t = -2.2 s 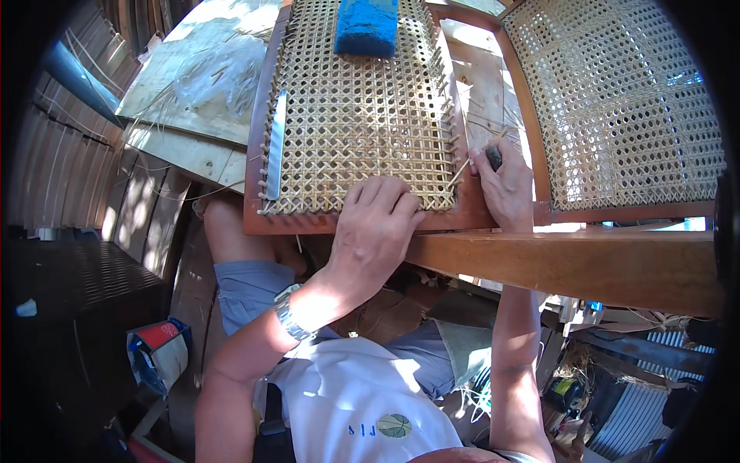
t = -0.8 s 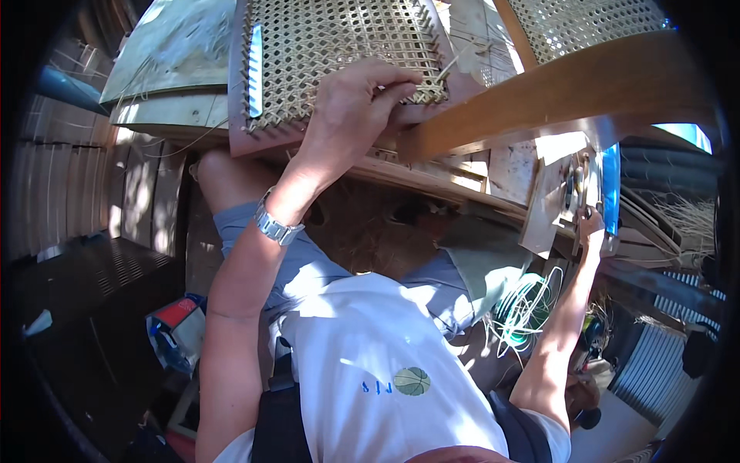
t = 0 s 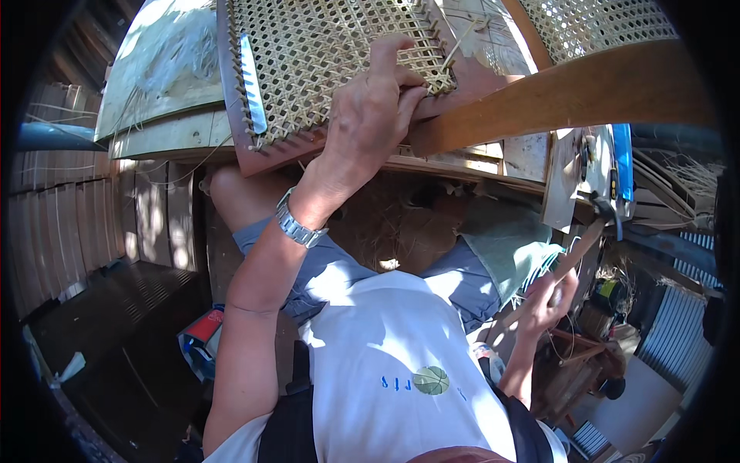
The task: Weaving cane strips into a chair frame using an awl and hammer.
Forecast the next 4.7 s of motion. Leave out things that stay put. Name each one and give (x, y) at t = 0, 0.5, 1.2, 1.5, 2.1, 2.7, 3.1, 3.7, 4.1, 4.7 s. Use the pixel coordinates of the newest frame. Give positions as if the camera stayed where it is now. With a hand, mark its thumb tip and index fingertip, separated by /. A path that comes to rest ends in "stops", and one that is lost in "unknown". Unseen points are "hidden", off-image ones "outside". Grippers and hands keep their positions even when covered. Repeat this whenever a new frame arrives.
dark-handled awl: (555, 296) (463, 277) (441, 233) (453, 245) (538, 293) (566, 171) (594, 165) hidden hidden hidden
wooden-handled claw hammer: (569, 262) (466, 200) (433, 185) (449, 183) (546, 273) (558, 190) stops
black-handled scissors: (584, 156) (584, 156) (584, 156) (584, 156) (584, 156) (584, 156) (584, 156) (568, 237) (506, 118) (499, 129)
short cane strip end: (452, 52) (452, 52) (452, 52) (452, 52) (452, 52) (449, 54) (447, 55) (455, 64) (453, 67) (450, 68)
left hand: (424, 90)/(410, 45) (426, 94)/(418, 51) (415, 96)/(409, 41) (411, 101)/(407, 44) (431, 67)/(431, 50) (452, 30)/(438, 21) (468, 46)/(450, 33) (469, 54)/(455, 45) (471, 51)/(453, 46) (471, 46)/(449, 44)
right hand: (551, 277)/(563, 261) (447, 241)/(489, 193) (426, 211)/(457, 154) (438, 207)/(466, 151) (535, 271)/(564, 257) (556, 167)/(568, 159) (587, 157)/(585, 160) (579, 249)/(568, 254) (543, 237)/(529, 218) (531, 216)/(532, 199)

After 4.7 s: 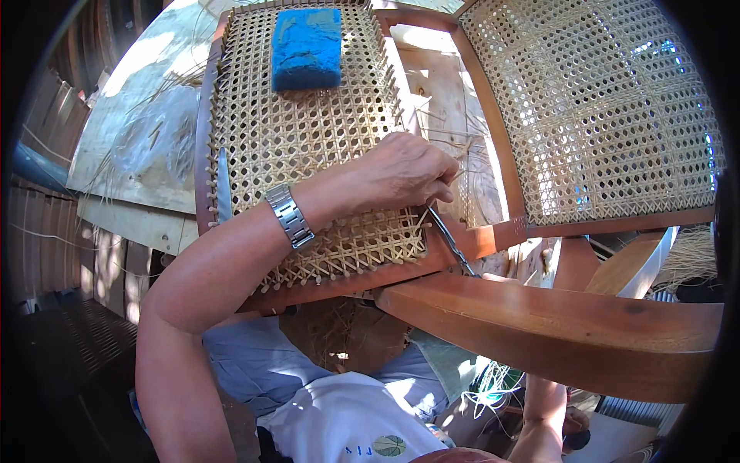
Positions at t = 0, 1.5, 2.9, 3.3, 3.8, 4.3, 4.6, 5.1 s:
dark-handled awl: hidden (494, 303) (462, 223) (471, 219) (512, 191) (477, 190) (476, 185) (480, 183)
left hand: (450, 195)/(429, 188) (378, 330)/(366, 326) (414, 214)/(403, 212) (417, 217)/(410, 208) (413, 218)/(402, 210) (414, 218)/(406, 211) (413, 217)/(409, 210) (407, 214)/(398, 210)
right hand: (481, 334)/(484, 313) (482, 287)/(485, 282) (446, 213)/(427, 198) (441, 222)/(425, 207) (582, 141)/(538, 165) (505, 139)/(478, 179) (494, 143)/(472, 185) (506, 132)/(487, 178)

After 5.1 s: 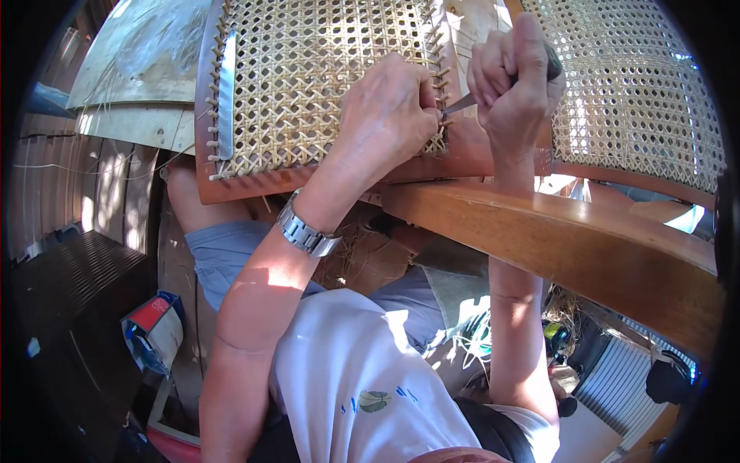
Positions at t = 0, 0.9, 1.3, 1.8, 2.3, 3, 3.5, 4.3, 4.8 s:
dark-handled awl: (515, 79) (475, 94) (473, 104) (476, 100) (507, 119) (479, 119) (538, 240) (546, 216) (545, 199)
wooden-handled claw hammer: (506, 271) (506, 271) (506, 271) (506, 271) (506, 271) (506, 271) (506, 271) (541, 206) (527, 138)
left hand: (428, 113)/(418, 107) (429, 107)/(420, 104) (436, 110)/(419, 108) (432, 108)/(421, 105) (438, 113)/(422, 109) (438, 113)/(437, 105) (444, 112)/(442, 106) (445, 109)/(436, 94) (443, 109)/(436, 95)
right hand: (545, 30)/(521, 76) (443, 98)/(450, 87) (444, 98)/(451, 87) (447, 104)/(451, 92) (468, 106)/(472, 96) (452, 116)/(456, 97) (524, 231)/(536, 230) (530, 200)/(539, 190) (525, 180)/(532, 178)

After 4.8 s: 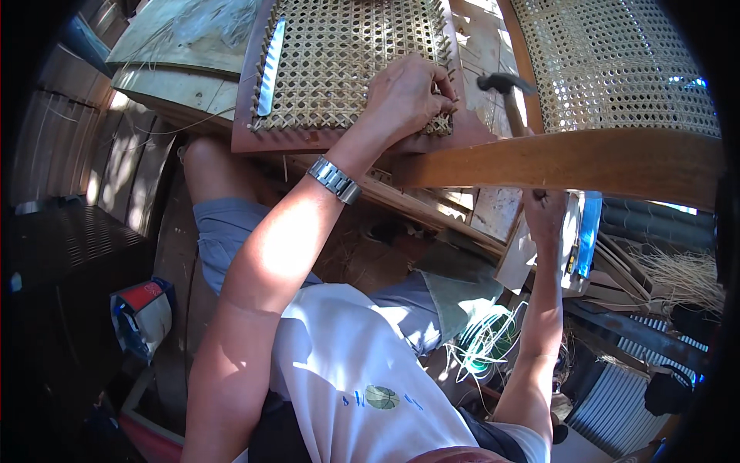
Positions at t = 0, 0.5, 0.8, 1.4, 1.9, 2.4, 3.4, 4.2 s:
dark-handled awl: (540, 193) (526, 192) (502, 274) (526, 219) (537, 229) (429, 294) (465, 324) hidden
wooden-handled claw hammer: (520, 130) (501, 131) (503, 253) (524, 215) (507, 230) stops
left hand: (448, 105)/(443, 94) (434, 81)/(431, 73) (432, 48)/(431, 50) (420, 89)/(431, 82) (251, 136)/(268, 119) (315, 247)/(323, 240) (485, 36)/(485, 32) (478, 70)/(484, 65)
right hand: (521, 175)/(527, 174) (506, 183)/(515, 183) (494, 253)/(496, 246) (518, 216)/(534, 204) (530, 213)/(529, 207) (462, 277)/(430, 278) (463, 312)/(465, 319) (471, 308)/(474, 313)

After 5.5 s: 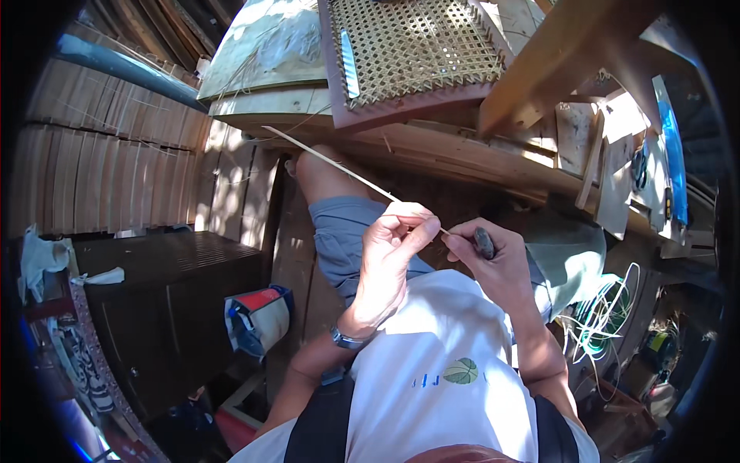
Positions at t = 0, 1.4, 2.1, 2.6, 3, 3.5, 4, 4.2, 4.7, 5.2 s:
dark-handled awl: (484, 242) (519, 321) (534, 286) (536, 292) (566, 295) (653, 188) (651, 176) (650, 168) stops
black-handled scissors: (639, 164) (639, 164) (639, 164) (639, 164) (639, 164) (639, 164) (629, 220) (526, 301) (504, 284) (616, 236)
long thin cane strip: (358, 179) (430, 267) (435, 258) (434, 257) (454, 251) (455, 224) (436, 222) (438, 215) (441, 221) (420, 198)
left hand: (427, 223)/(426, 214) (383, 243)/(392, 236) (375, 213)/(380, 208) (388, 218)/(390, 210) (406, 215)/(420, 212) (464, 225)/(471, 217) (450, 224)/(452, 217) (451, 215)/(453, 209) (453, 220)/(454, 215) (435, 210)/(444, 196)
right hand: (453, 243)/(451, 235) (494, 313)/(489, 307) (495, 311)/(488, 299) (496, 316)/(492, 308) (507, 303)/(504, 298) (634, 171)/(640, 181) (623, 231)/(611, 238) (518, 330)/(521, 318) (485, 310)/(500, 303) (600, 240)/(608, 254)

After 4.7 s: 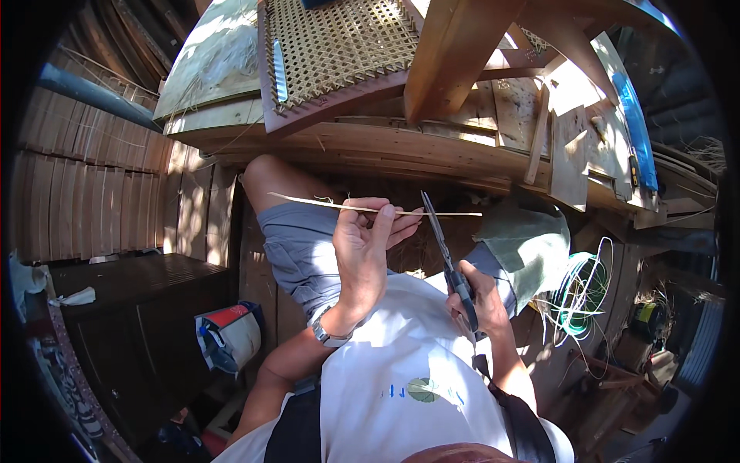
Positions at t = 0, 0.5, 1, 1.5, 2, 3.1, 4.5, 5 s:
dark-handled awl: (599, 127) (599, 127) (610, 136) (406, 142) (433, 144) (480, 156) (444, 21) (419, 4)
black-handled scissors: (451, 269) (574, 205) (587, 134) (587, 134) (587, 134) (587, 134) hidden hidden
long thin cane strip: (373, 211) (355, 192) (370, 176) (411, 169) (396, 191) (400, 215) (302, 107) (305, 111)
left hand: (386, 208)/(387, 203) (370, 201)/(381, 188) (360, 185)/(372, 181) (392, 185)/(396, 190) (382, 208)/(384, 212) (377, 230)/(378, 232) (382, 63)/(371, 71) (383, 73)/(375, 82)
right hand: (440, 299)/(458, 291) (560, 214)/(572, 228) (600, 135)/(607, 138) (409, 190)/(413, 183) (446, 173)/(446, 174) (494, 168)/(488, 175) (459, 20)/(460, 27) (447, 30)/(452, 33)

